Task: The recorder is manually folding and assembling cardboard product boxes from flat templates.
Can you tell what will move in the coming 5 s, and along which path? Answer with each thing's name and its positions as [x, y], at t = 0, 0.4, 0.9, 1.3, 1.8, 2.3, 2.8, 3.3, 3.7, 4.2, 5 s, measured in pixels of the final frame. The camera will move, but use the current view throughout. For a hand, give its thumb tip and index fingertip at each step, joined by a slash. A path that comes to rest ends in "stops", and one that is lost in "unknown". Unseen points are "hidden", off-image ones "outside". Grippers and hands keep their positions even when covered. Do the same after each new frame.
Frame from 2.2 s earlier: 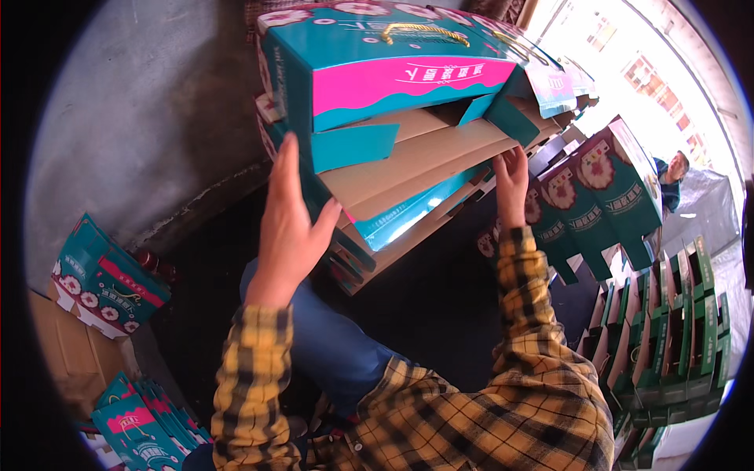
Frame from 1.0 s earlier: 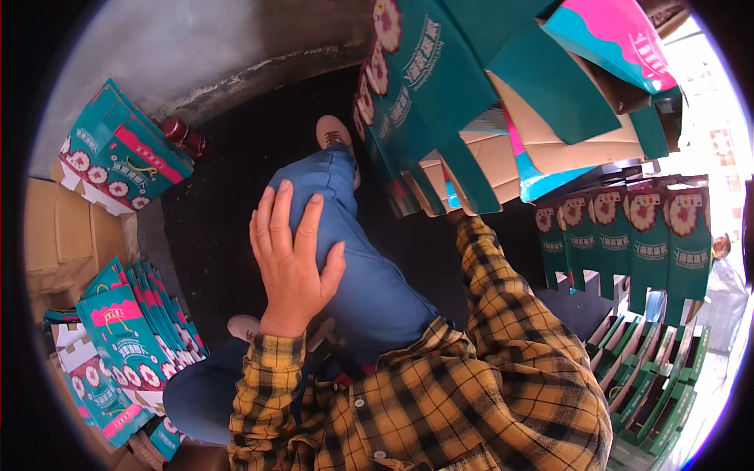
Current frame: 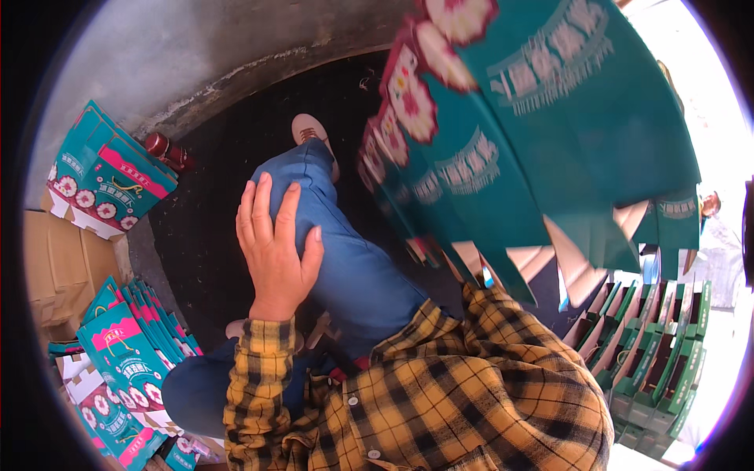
stack of assembled teal boxes: [530, 153] [583, 257] [600, 246] [612, 251] [645, 259] [631, 262] [611, 250] [605, 243] [611, 338] stops
left hand: [312, 225]/[294, 183] [310, 207]/[297, 169] [316, 202]/[302, 161] [623, 206]/[601, 128] [615, 197]/[606, 134] [384, 273]/[369, 226] [371, 293]/[366, 257] [369, 297]/[371, 263] [377, 296]/[375, 272] [377, 290]/[373, 273] [186, 381]/[186, 376]
right hand: [433, 223]/[429, 224] [440, 264]/[437, 263] [465, 290]/[462, 288] [450, 334]/[449, 335] [462, 274]/[453, 276] [483, 253]/[474, 244] [514, 236]/[503, 231] [516, 237]/[505, 233] [460, 243]/[451, 244] [376, 257]/[360, 256] [223, 274]/[208, 272]

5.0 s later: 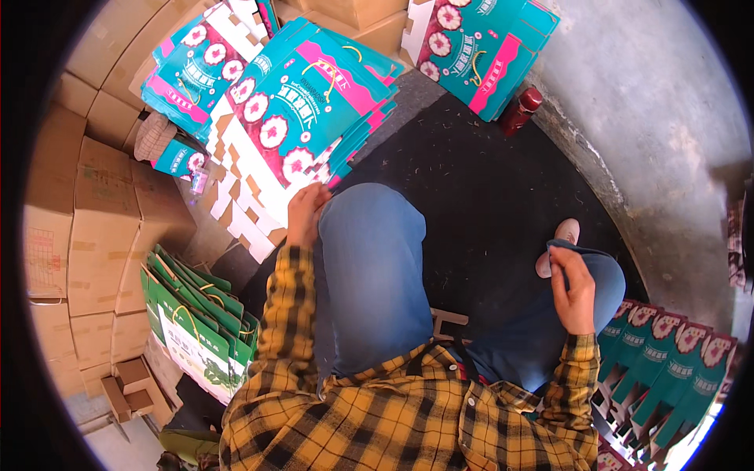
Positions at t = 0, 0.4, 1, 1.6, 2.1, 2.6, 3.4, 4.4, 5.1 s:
teal and pink cardboard gift box: [300, 112] [300, 107] [270, 51] [539, 172] [572, 194] [571, 194] [565, 198] [547, 215] [543, 218]
left hand: [316, 183]/[320, 181] [295, 158]/[312, 158] [275, 113]/[277, 112] [451, 142]/[460, 119] [534, 256]/[543, 177] [520, 193]/[531, 143] [492, 259]/[520, 211] [479, 281]/[495, 245] [511, 291]/[528, 262]
right hand: [557, 262]/[556, 247] [549, 267]/[549, 252] [553, 274]/[554, 258] [605, 224]/[592, 215] [588, 186]/[571, 187] [605, 174]/[592, 180] [609, 158]/[596, 167] [584, 131]/[569, 144] [561, 168]/[569, 147]

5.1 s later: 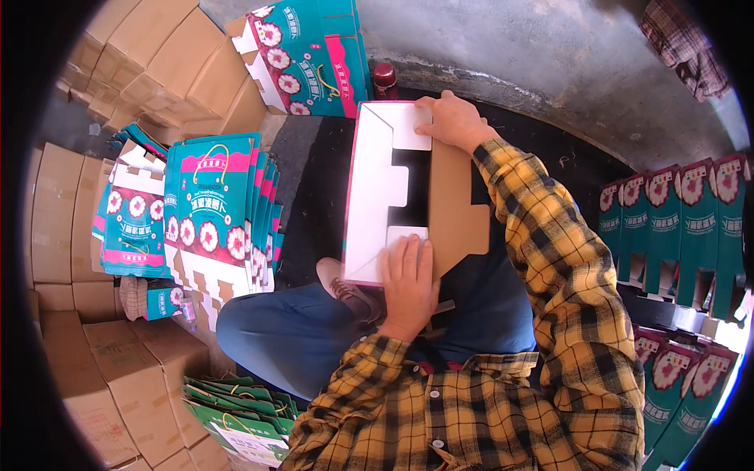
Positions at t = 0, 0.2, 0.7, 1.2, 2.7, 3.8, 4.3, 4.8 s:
teal and pink cardboard gift box: [406, 194] [398, 201] [391, 207] [394, 206] [400, 221] [404, 213] [404, 219] [406, 219]
left hand: [434, 270]/[428, 238] [399, 284]/[397, 259] [388, 269]/[371, 244] [400, 275]/[382, 248] [312, 250]/[326, 234] [360, 239]/[344, 239] [329, 256]/[331, 248] [372, 254]/[321, 234]
right hand: [421, 127]/[420, 101] [437, 122]/[451, 121] [438, 216]/[415, 181] [440, 212]/[426, 189] [457, 129]/[453, 150] [434, 116]/[450, 128] [444, 179]/[440, 137] [450, 153]/[468, 129]

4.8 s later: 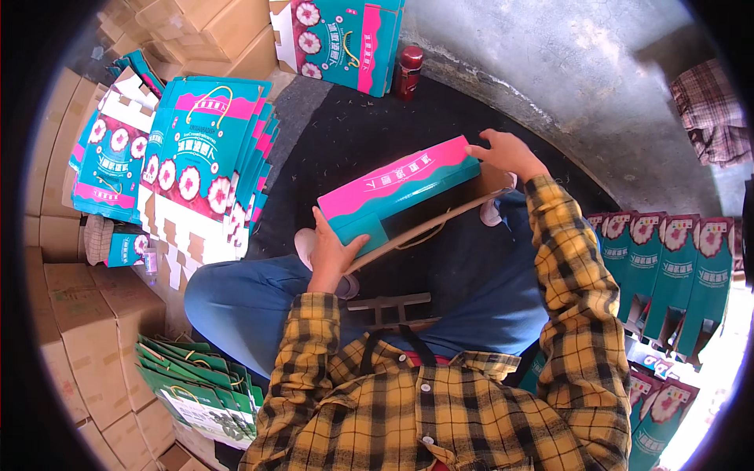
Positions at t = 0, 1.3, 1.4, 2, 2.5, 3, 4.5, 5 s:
teal and pink cardboard gift box: [410, 203] [510, 160] [519, 165] [561, 220] [572, 212] [590, 211] stops
teal and pink cardboard gift box: [194, 162] [194, 162] [194, 162] [194, 162] [194, 162] [194, 162] [186, 156] [231, 78]
left hand: [364, 233]/[314, 202] [441, 206]/[429, 181] [447, 209]/[436, 182] [511, 250]/[511, 223] [462, 245]/[462, 213] [216, 275]/[189, 238] [174, 187]/[185, 183] [150, 178]/[149, 162]
right hand: [466, 148]/[485, 130] [539, 188]/[551, 168] [543, 201]/[557, 182] [570, 283]/[583, 287] [510, 238]/[535, 218] [495, 190]/[483, 182] [441, 176]/[436, 181] [502, 133]/[502, 109]

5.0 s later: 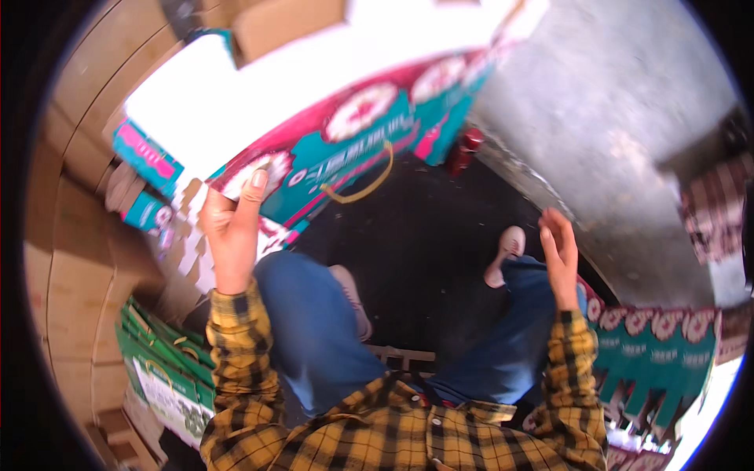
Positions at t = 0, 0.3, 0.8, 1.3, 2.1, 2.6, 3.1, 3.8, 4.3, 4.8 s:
teal and pink cardboard gift box: [342, 112] [439, 203] [456, 219] [479, 224] [470, 242] [469, 237] [461, 237] [417, 223] stops
left hand: [259, 172]/[260, 156] [366, 190]/[369, 167] [432, 274]/[425, 205] [434, 247]/[441, 202] [431, 305]/[457, 266] [438, 329]/[444, 287] [482, 308]/[486, 277] [410, 269]/[408, 242] [426, 282]/[419, 254] [345, 230]/[344, 227]
right hand: [545, 228]/[548, 208] [555, 237]/[567, 202] [504, 223]/[495, 235] [526, 190]/[516, 201] [521, 153]/[528, 158] [504, 185]/[513, 185] [507, 186]/[514, 187] [481, 234]/[479, 201] [473, 251]/[463, 223] [503, 191]/[509, 183]

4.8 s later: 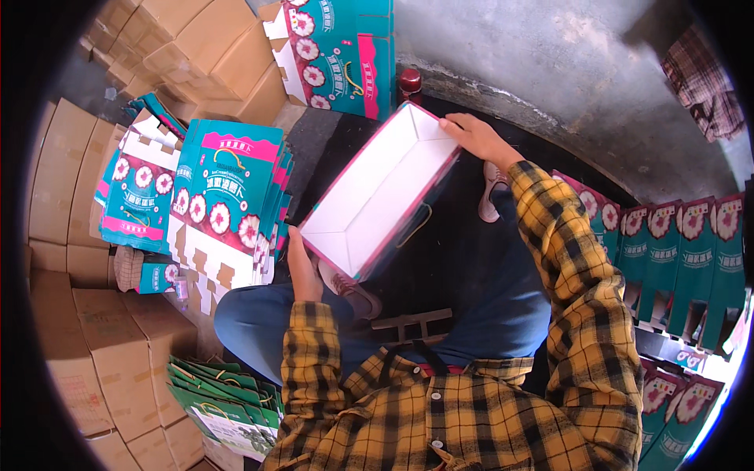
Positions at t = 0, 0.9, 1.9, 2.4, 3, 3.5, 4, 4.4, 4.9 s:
teal and pink cardboard gift box: [379, 192] [371, 168] [403, 207] [408, 211] [407, 216] [403, 213] [410, 210] [489, 120] [612, 202]
left hand: [294, 226]/[299, 221] [294, 237]/[294, 219] [365, 240]/[349, 231] [350, 245]/[345, 243] [371, 255]/[334, 225] [369, 251]/[337, 227] [362, 239]/[360, 236] [421, 175]/[397, 147] [585, 224]/[579, 186]
right hand: [438, 122]/[447, 111] [470, 112]/[462, 132] [431, 179]/[443, 177] [449, 140]/[459, 136] [461, 173]/[465, 147] [464, 213]/[462, 189] [446, 180]/[465, 154] [583, 102]/[586, 89] [657, 263]/[654, 257]

